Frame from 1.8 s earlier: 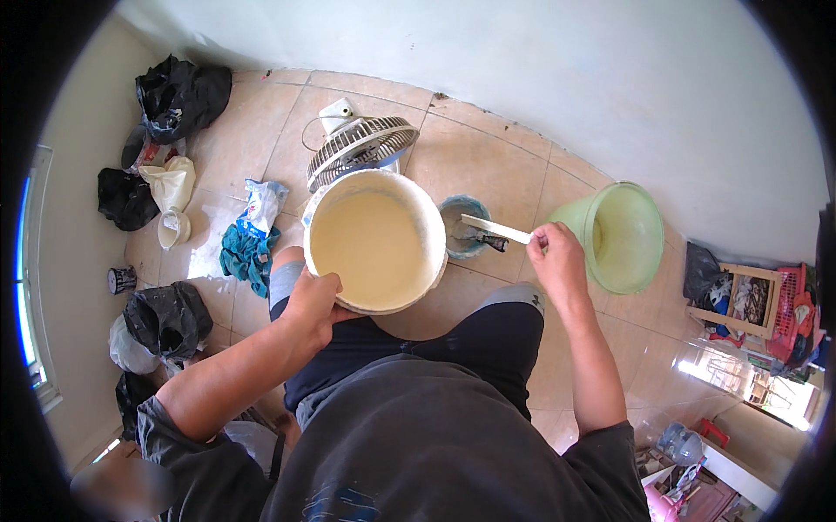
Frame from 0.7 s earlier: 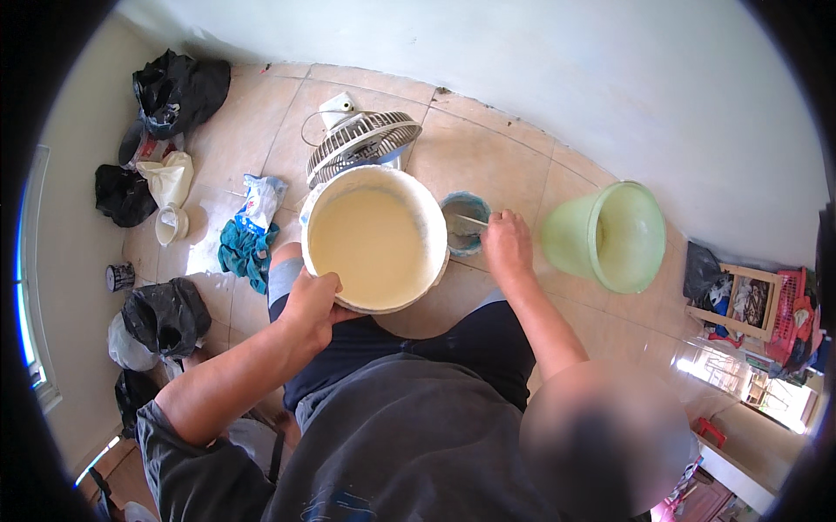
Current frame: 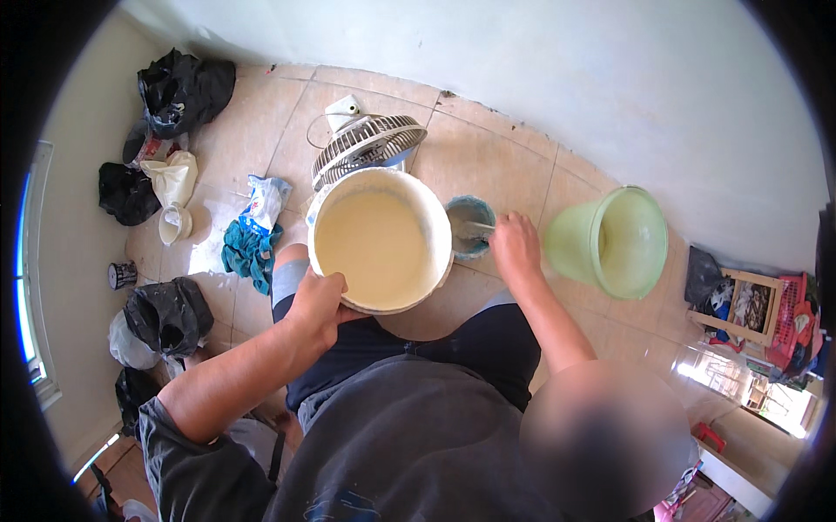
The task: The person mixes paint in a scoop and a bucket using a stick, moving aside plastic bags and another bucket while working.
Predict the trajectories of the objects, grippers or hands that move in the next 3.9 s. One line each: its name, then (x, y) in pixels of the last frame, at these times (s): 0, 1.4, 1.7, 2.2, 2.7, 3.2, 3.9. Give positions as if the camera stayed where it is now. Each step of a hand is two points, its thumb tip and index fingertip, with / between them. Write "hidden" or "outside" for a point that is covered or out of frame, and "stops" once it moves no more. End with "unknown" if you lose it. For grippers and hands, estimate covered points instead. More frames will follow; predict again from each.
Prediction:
white paint bucket: (380, 240) (382, 246) (385, 246) (366, 253) (283, 257) (186, 186) (214, 170)
white stirring stick: (481, 227) (545, 231) (449, 239) (395, 216) (311, 196) (200, 137) (208, 149)
left hand: (349, 285)/(350, 262) (349, 291)/(348, 263) (348, 294)/(350, 264) (327, 308)/(336, 284) (238, 337)/(258, 312) (169, 250)/(182, 229) (208, 187)/(218, 186)
right hand: (498, 232)/(501, 228) (605, 251)/(600, 251) (505, 240)/(509, 236) (420, 210)/(415, 200) (481, 143)/(458, 138) (486, 223)/(492, 217) (494, 245)/(501, 238)

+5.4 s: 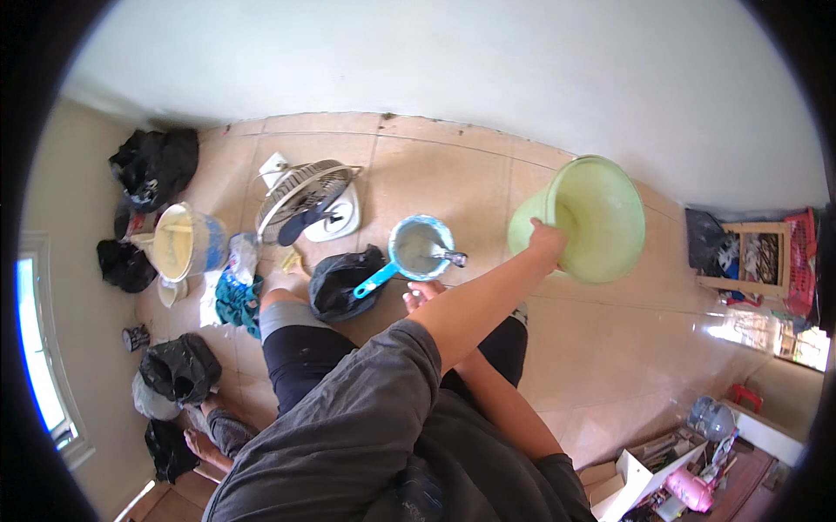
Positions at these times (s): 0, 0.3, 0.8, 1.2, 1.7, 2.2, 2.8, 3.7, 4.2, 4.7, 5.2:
green plastic bucket: (581, 219) (576, 180) (135, 173) (114, 307) (190, 359) (208, 362) stops
black-handled putty knife: (447, 254) (447, 254) (446, 254) (446, 253) (446, 248) (447, 250) (441, 248) (419, 247) stops
teal rag: (239, 303) (239, 303) (239, 303) (239, 303) (239, 303) (239, 303) (239, 303) (252, 293) (247, 286) (253, 286) (259, 285)
left hand: (562, 231)/(533, 221) (555, 203)/(551, 187) (76, 276)/(100, 240) (113, 385)/(124, 366) (190, 412)/(204, 401) (214, 403)/(225, 392) (231, 368)/(243, 364) (246, 293)/(250, 289) (263, 275)/(266, 276) (272, 268)/(277, 268) (276, 277)/(277, 275)
right hand: (409, 298)/(412, 285) (425, 298)/(432, 283) (436, 270)/(442, 257) (452, 245)/(459, 236) (447, 238)/(454, 228) (452, 246)/(459, 236) (450, 249)/(455, 240) (330, 291)/(332, 281) (275, 259)/(283, 262) (275, 269)/(286, 273) (281, 274)/(286, 270)

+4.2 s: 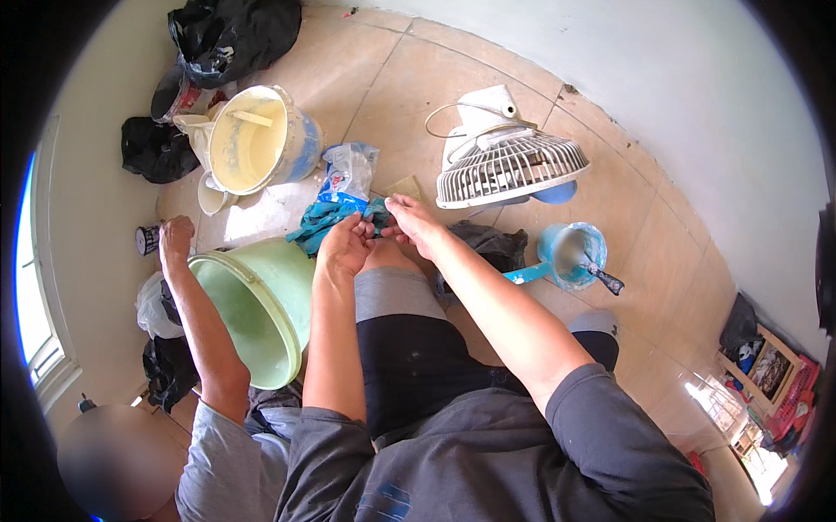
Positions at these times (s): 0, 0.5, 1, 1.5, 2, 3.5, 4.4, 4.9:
blue plastic scoop: (571, 256) (571, 256) (571, 256) (571, 256) (571, 256) (585, 269) (608, 338) (636, 474)
black-handled putty knife: (600, 274) (600, 274) (600, 274) (600, 274) (600, 274) (598, 281) (612, 378) (656, 499)
left hand: (356, 211)/(361, 214) (366, 202)/(369, 202) (360, 210)/(361, 206) (351, 201)/(354, 199) (418, 239)/(418, 231) (550, 296)/(538, 278) (549, 363)/(537, 336) (554, 502)/(536, 474)
right hand: (386, 199)/(387, 201) (376, 209)/(386, 215) (384, 217)/(390, 212) (414, 221)/(417, 222) (592, 277)/(599, 271) (591, 286)/(598, 277) (608, 382)/(616, 370) (645, 513)/(666, 497)

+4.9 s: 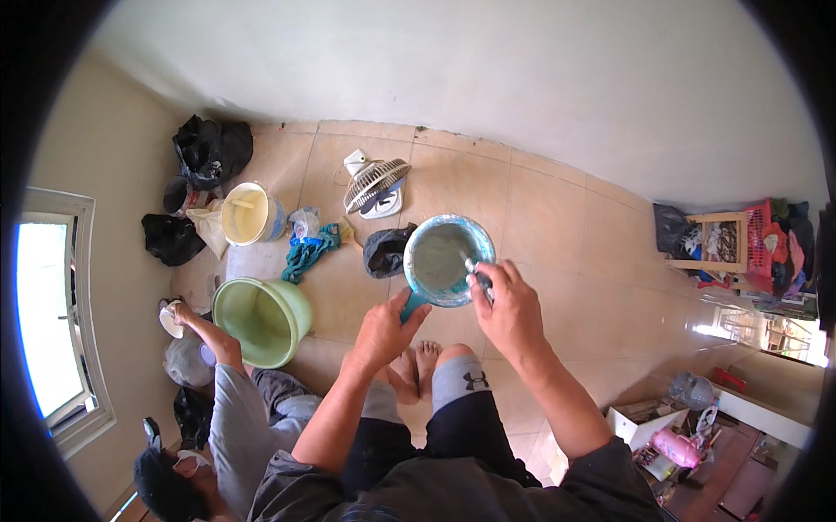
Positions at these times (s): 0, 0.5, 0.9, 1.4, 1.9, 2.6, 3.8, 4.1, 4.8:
blue plastic scoop: (448, 261) (501, 298) (633, 259) (653, 84) (615, 9) outside outside outside outside
black-handled putty knife: (474, 270) (576, 330) (737, 303) (736, 124) (714, 37) hidden outside outside outside
left hand: (427, 308)/(413, 298) (444, 408)/(411, 371) (522, 434)/(466, 373) (636, 248)/(574, 219) (619, 111)/(550, 119) (592, 51)/(513, 56) (597, 98)/(528, 98) (587, 93)/(520, 102) (602, 93)/(536, 100)
right hand: (474, 281)/(482, 268) (551, 357)/(577, 314) (709, 339)/(726, 276) (739, 147)/(716, 116) (721, 61)/(706, 32) outside outside outside (704, 58)/outside

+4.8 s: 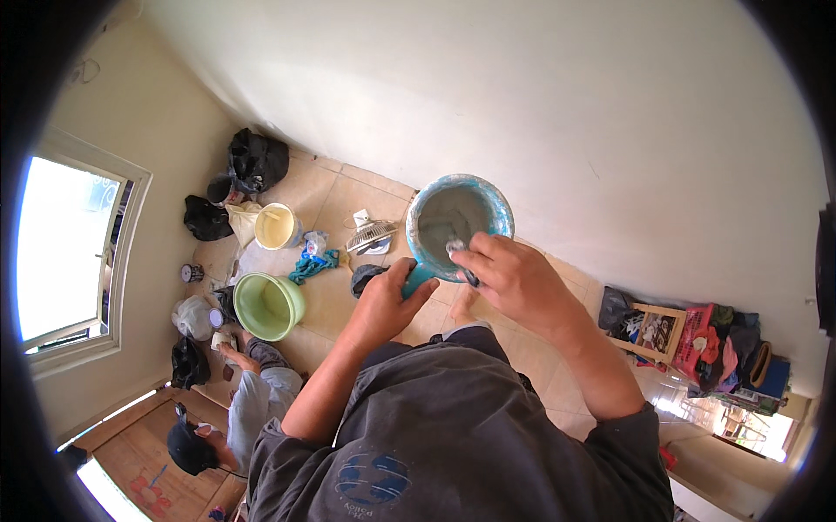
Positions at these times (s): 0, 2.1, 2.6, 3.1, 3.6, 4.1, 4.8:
black-handled putty knife: (461, 256) (481, 236) (464, 256) (479, 238) (456, 240) (462, 244) (493, 239)
right hand: (478, 281)/(462, 254) (479, 240)/(488, 229) (464, 262)/(470, 245) (473, 256)/(476, 234) (476, 282)/(458, 248) (475, 270)/(468, 243) (494, 240)/(507, 230)

